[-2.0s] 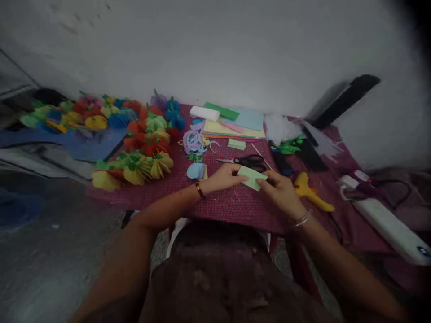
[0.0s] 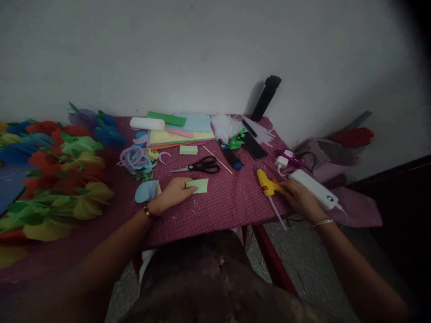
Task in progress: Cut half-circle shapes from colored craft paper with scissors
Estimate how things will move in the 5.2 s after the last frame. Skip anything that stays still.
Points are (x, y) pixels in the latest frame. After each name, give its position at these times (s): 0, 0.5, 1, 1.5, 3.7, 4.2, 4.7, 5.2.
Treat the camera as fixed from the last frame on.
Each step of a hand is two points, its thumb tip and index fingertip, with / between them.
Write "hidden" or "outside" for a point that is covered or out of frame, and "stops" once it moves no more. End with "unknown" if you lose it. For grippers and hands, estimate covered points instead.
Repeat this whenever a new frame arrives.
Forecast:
folded light green paper stack: (198, 186) (200, 184) (206, 149) (210, 151) (214, 149) (211, 151) (210, 150) (208, 154)
left hand: (196, 188)/(191, 192) (198, 184)/(194, 189) (179, 164)/(181, 163) (162, 166)/(161, 169) unknown
right hand: (279, 190)/(275, 187) (243, 185)/(238, 170) (204, 157)/(208, 153) (210, 155)/(210, 151) (214, 153)/(215, 151) (213, 153)/(212, 151) (213, 152)/(211, 151) (212, 153)/(212, 155)

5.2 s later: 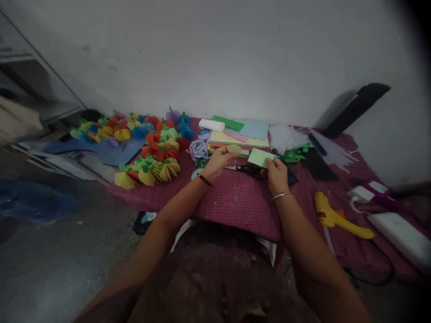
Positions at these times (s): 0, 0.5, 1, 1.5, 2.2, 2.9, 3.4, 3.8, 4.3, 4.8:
folded light green paper stack: (261, 158) (258, 159) (262, 156) (255, 157) (253, 162) (249, 163) stops
pale yellow half-circle paper template: (234, 149) (241, 157) (249, 168) (243, 165) (243, 154) (246, 161) (246, 165) stops
left hand: (238, 153)/(239, 149) (240, 155)/(245, 154) (246, 167)/(251, 153) (241, 158)/(240, 162) (240, 156)/(237, 159) (243, 162)/(237, 167) (243, 157)/(241, 160) (244, 158)/(244, 164) (243, 161)/(244, 165) (242, 162)/(242, 166)
right hand: (266, 158)/(264, 160) (261, 160)/(261, 161) (260, 162)/(265, 160) (258, 161)/(260, 162) (258, 159)/(258, 165) (255, 161)/(258, 163) (253, 164)/(255, 168) (251, 165)/(254, 170) (251, 165)/(255, 170) (253, 163)/(255, 163)

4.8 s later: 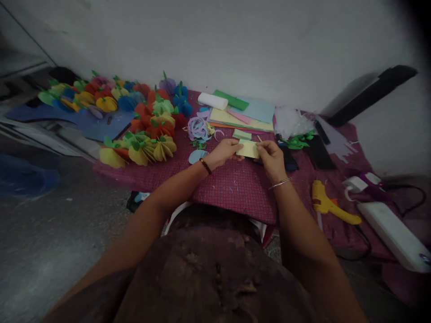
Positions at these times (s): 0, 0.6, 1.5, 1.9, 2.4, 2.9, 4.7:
folded light green paper stack: (249, 148) (250, 146) (251, 145) (253, 145) (251, 144) (250, 144) (284, 137)
pale yellow half-circle paper template: (246, 150) (248, 149) (249, 148) (251, 146) (250, 146) (249, 145) (281, 138)
right hand: (256, 147)/(258, 147) (252, 149)/(250, 153) (252, 150)/(252, 151) (252, 150)/(252, 150) (250, 151)/(251, 151) (248, 153)/(250, 153) (280, 139)/(284, 139)

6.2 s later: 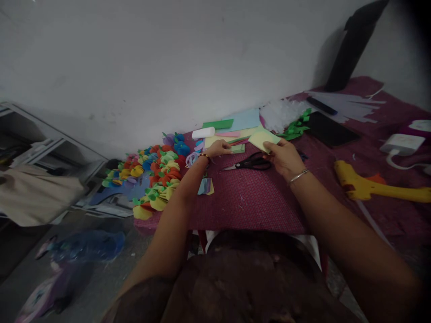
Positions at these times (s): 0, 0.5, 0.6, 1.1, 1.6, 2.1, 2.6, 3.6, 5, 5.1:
folded light green paper stack: (265, 139) (265, 139) (265, 139) (263, 140) (248, 158) (237, 172) (235, 176) (238, 175) (234, 176) (234, 177)
pale yellow half-circle paper template: (263, 141) (262, 141) (262, 141) (260, 142) (246, 161) (236, 174) (235, 177) (237, 176) (234, 178) (234, 179)
small light green paper piece: (236, 148) (238, 148) (238, 148) (239, 148) (238, 153) (235, 169) (233, 172) stops
right hand: (263, 143)/(266, 140) (261, 144)/(265, 140) (261, 144)/(265, 140) (259, 145)/(264, 141) (246, 160)/(247, 157) (241, 173)/(242, 173) (241, 176)/(244, 175) stops

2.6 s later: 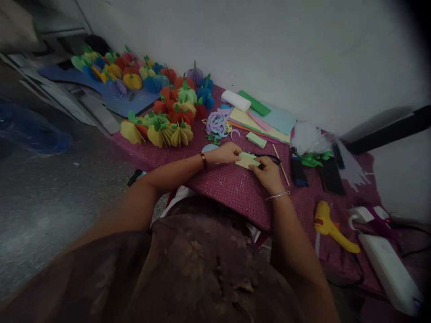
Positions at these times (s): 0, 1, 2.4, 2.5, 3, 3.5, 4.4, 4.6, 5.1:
left hand: (239, 160)/(234, 161) (234, 159)/(244, 158) (243, 158)/(236, 162) stops

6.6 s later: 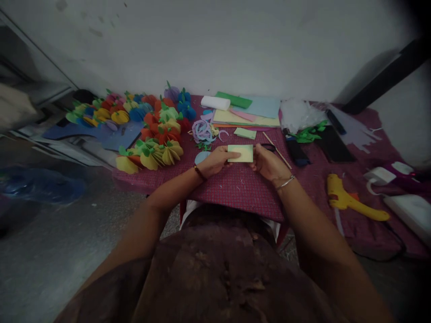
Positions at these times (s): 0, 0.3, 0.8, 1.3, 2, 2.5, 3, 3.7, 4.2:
folded light green paper stack: (240, 153) (241, 153) (224, 139) (221, 133) (245, 113) (241, 118) stops
pale yellow half-circle paper template: (240, 155) (241, 156) (224, 141) (222, 135) (247, 117) (242, 121) stops
black-handled scissors: (262, 148) (262, 148) (250, 150) (254, 144) (265, 139) (261, 138) stops
left hand: (245, 155)/(242, 155) (244, 156)/(241, 156) (228, 141)/(226, 138) (227, 135)/(224, 132) (255, 111)/(250, 102) (250, 116)/(242, 111) stops
right hand: (252, 146)/(250, 156) (242, 157)/(245, 157) (266, 154)/(258, 146) (257, 155)/(260, 145) (267, 156)/(254, 139) (259, 156)/(251, 144) (258, 155)/(251, 152) stops

